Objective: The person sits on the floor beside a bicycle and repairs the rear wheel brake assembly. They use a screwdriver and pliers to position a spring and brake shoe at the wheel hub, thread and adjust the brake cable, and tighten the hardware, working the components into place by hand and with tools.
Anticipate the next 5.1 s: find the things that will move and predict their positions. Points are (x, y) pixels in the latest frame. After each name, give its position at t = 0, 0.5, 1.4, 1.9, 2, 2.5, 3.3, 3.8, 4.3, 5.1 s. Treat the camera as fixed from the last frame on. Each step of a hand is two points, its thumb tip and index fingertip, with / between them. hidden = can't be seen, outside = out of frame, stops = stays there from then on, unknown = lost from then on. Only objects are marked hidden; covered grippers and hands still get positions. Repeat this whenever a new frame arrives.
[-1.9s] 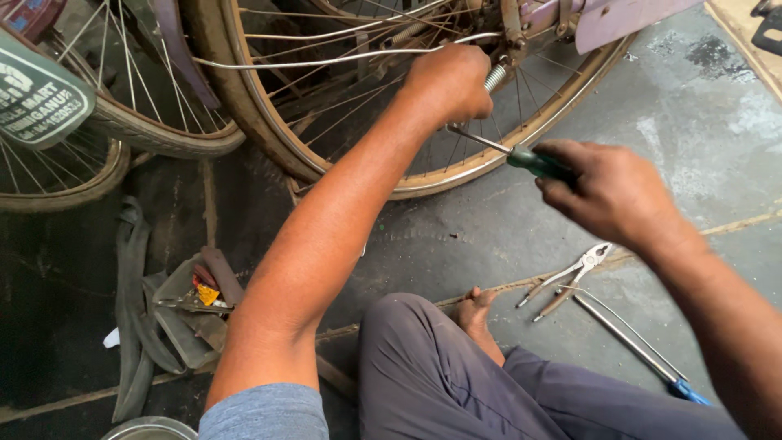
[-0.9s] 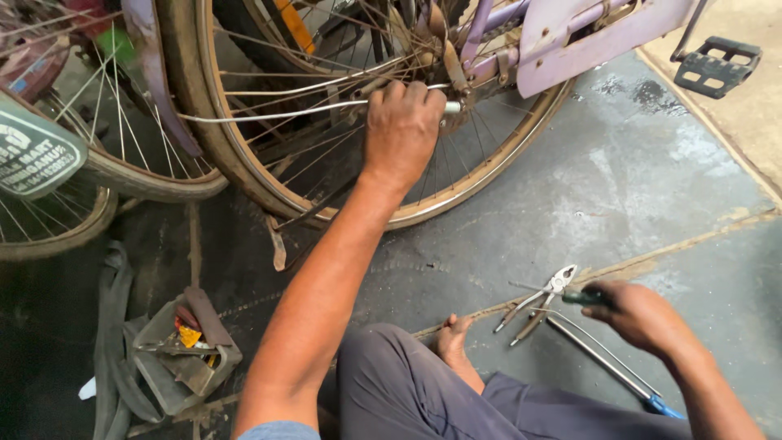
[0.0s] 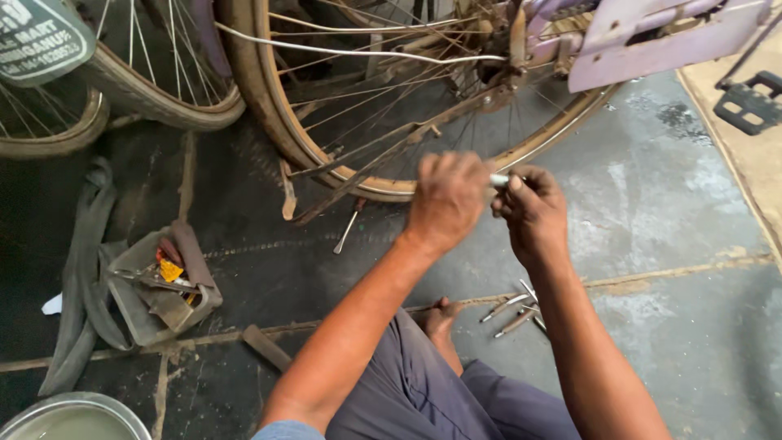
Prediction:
green-handled screwdriver: (529, 292) (529, 292) (529, 292) (560, 334) (569, 324) (534, 165) (500, 158) (494, 160) (499, 148) (536, 135)
silver coil spring: (497, 180) (472, 141) (484, 117) (486, 108) (487, 106) (489, 110) (481, 114) (482, 114) (482, 131) (491, 122)
rusty bicycle kickstand: (373, 165) (347, 165) (390, 181) (388, 181) (386, 170) (404, 150) (400, 153) (409, 152) (410, 151) (410, 163)
left hand: (484, 186)/(487, 173) (437, 143)/(423, 120) (464, 121)/(464, 106) (444, 111)/(440, 107) (461, 121)/(467, 102) (476, 126)/(479, 101) (482, 125)/(470, 97) (481, 127)/(471, 99) (485, 140)/(473, 96) (485, 133)/(473, 100)
right hand: (516, 179)/(515, 173) (503, 137)/(499, 140) (579, 273)/(582, 271) (553, 356)/(573, 349) (557, 340)/(575, 334) (520, 187)/(511, 185) (479, 176)/(490, 170) (480, 176)/(472, 173) (487, 164)/(478, 161) (517, 155)/(532, 153)

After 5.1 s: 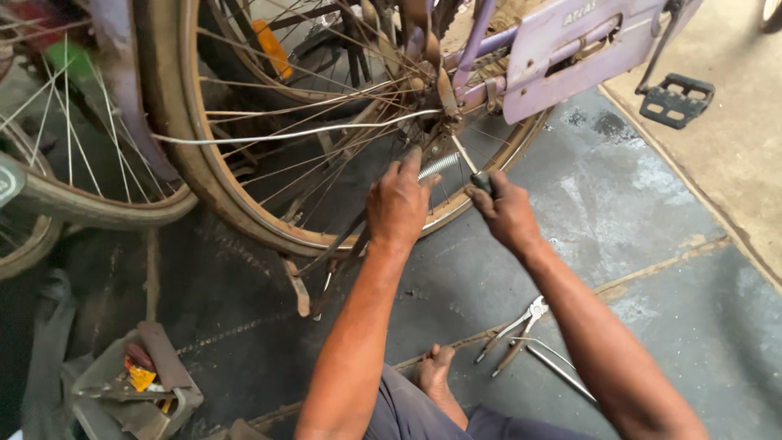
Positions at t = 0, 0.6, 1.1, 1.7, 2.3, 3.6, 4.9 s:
green-handled screwdriver: (478, 177) (523, 130) (547, 93) (511, 219) (488, 215) (477, 247) (473, 199)
silver coil spring: (439, 166) (443, 152) (437, 150) (450, 154) hidden (443, 182) (441, 167)
left hand: (436, 178)/(417, 150) (440, 168)/(425, 150) (436, 166)/(425, 154) (437, 168)/(437, 158) (431, 169)/(429, 160) (431, 193)/(425, 176) (445, 178)/(420, 168)
right hand: (471, 190)/(485, 185) (530, 158)/(536, 140) (514, 126)/(529, 114) (508, 233)/(509, 232) (491, 227)/(494, 235) (474, 259)/(470, 261) (470, 207)/(474, 200)

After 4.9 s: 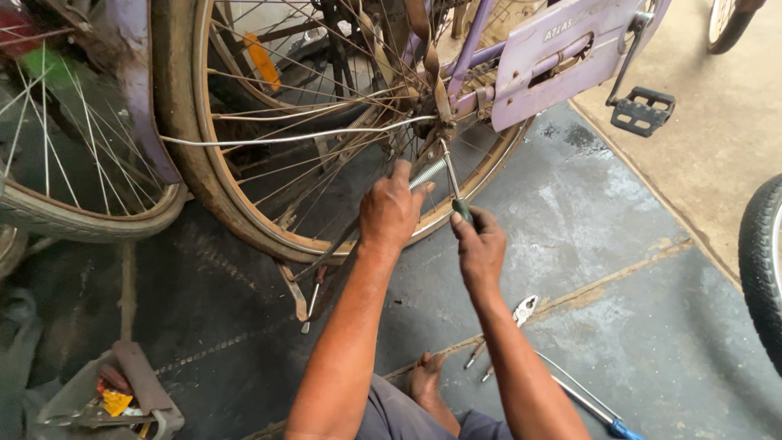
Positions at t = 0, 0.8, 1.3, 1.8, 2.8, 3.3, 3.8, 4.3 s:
green-handled screwdriver: (459, 204) (475, 184) (513, 135) (513, 146) (473, 199) (468, 190) (514, 133) (517, 123)
silver coil spring: (428, 174) (431, 170) (419, 159) (412, 157) (414, 168) (421, 176) (413, 161) (409, 162)
rusty bicycle kickstand: (354, 235) (356, 234) (363, 234) (362, 235) (363, 232) (361, 235) (368, 231) (372, 230)
left hand: (432, 184)/(408, 175) (432, 182)/(410, 176) (434, 172)/(414, 173) (433, 167)/(416, 170) (432, 179)/(427, 161) (436, 186)/(417, 175) (435, 175)/(415, 170) (436, 167)/(419, 167)
right hand: (456, 213)/(460, 206) (467, 197)/(479, 193) (522, 153)/(532, 137) (511, 154)/(515, 159) (474, 209)/(473, 204) (469, 199)/(467, 192) (520, 152)/(522, 132) (519, 137)/(523, 123)

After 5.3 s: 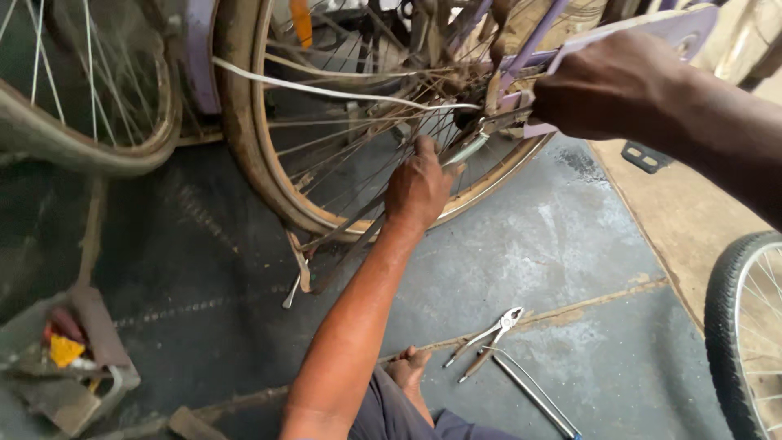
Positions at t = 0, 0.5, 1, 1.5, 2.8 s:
green-handled screwdriver: (525, 111) (546, 214) (561, 291) (497, 354) (491, 372)
silver coil spring: (464, 152) (455, 177) stops
rusty bicycle kickstand: (373, 220) (362, 220) (380, 215) (414, 206) (371, 192)
left hand: (462, 166)/(433, 151) (448, 176)/(416, 178) (437, 212)/(405, 180) (431, 214)/(407, 208) (394, 211)/(370, 182)
right hand: (563, 98)/(572, 93) (474, 82)/(486, 63) (565, 297)/(574, 294) (500, 365)/(511, 359) (488, 381)/(497, 371)

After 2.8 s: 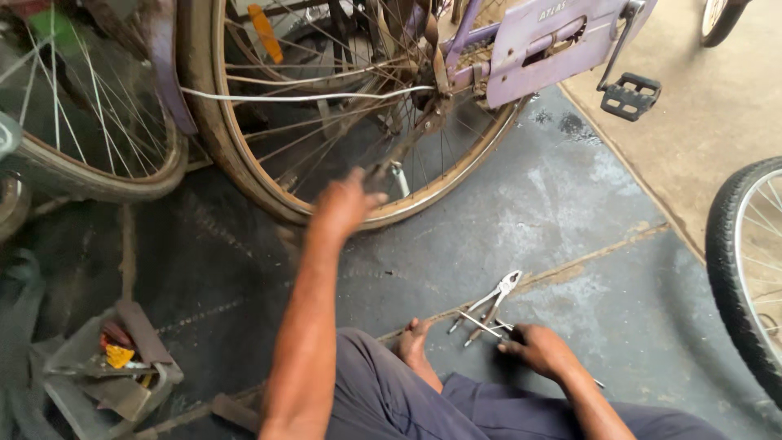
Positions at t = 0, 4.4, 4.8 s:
green-handled screwdriver: (505, 339) (475, 317) (475, 317)
metal pliers: (494, 301) (507, 287) (553, 264)
rusty bicycle kickstand: (360, 183) (368, 229) (389, 201)
left hand: (384, 198)/(359, 175) (431, 118)/(427, 110) (442, 127)/(440, 108)
right hand: (502, 347)/(511, 337) (490, 285)/(521, 300) (582, 251)/(567, 255)

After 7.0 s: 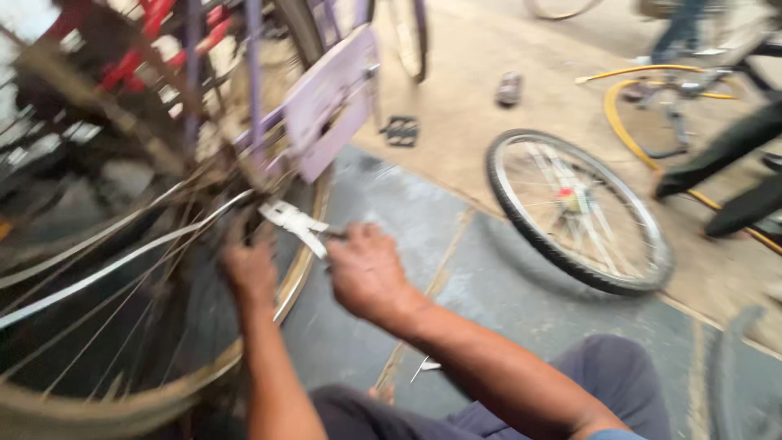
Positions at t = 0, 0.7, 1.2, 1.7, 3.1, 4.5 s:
metal pliers: (303, 227) (326, 221) (309, 210) (320, 217) (316, 220) (314, 215)
rusty bicycle kickstand: (247, 316) (252, 307) (247, 318) (241, 329) (238, 342) (239, 336)
left hand: (269, 222)/(256, 209) (292, 214)/(263, 196) (279, 208)/(260, 196) (285, 213)/(262, 196) (285, 218)/(262, 199) (290, 222)/(258, 198)
right hand: (337, 268)/(338, 255) (350, 262)/(353, 234) (341, 256)/(333, 218) (347, 260)/(338, 233) (327, 241)/(331, 246) (332, 235)/(334, 241)

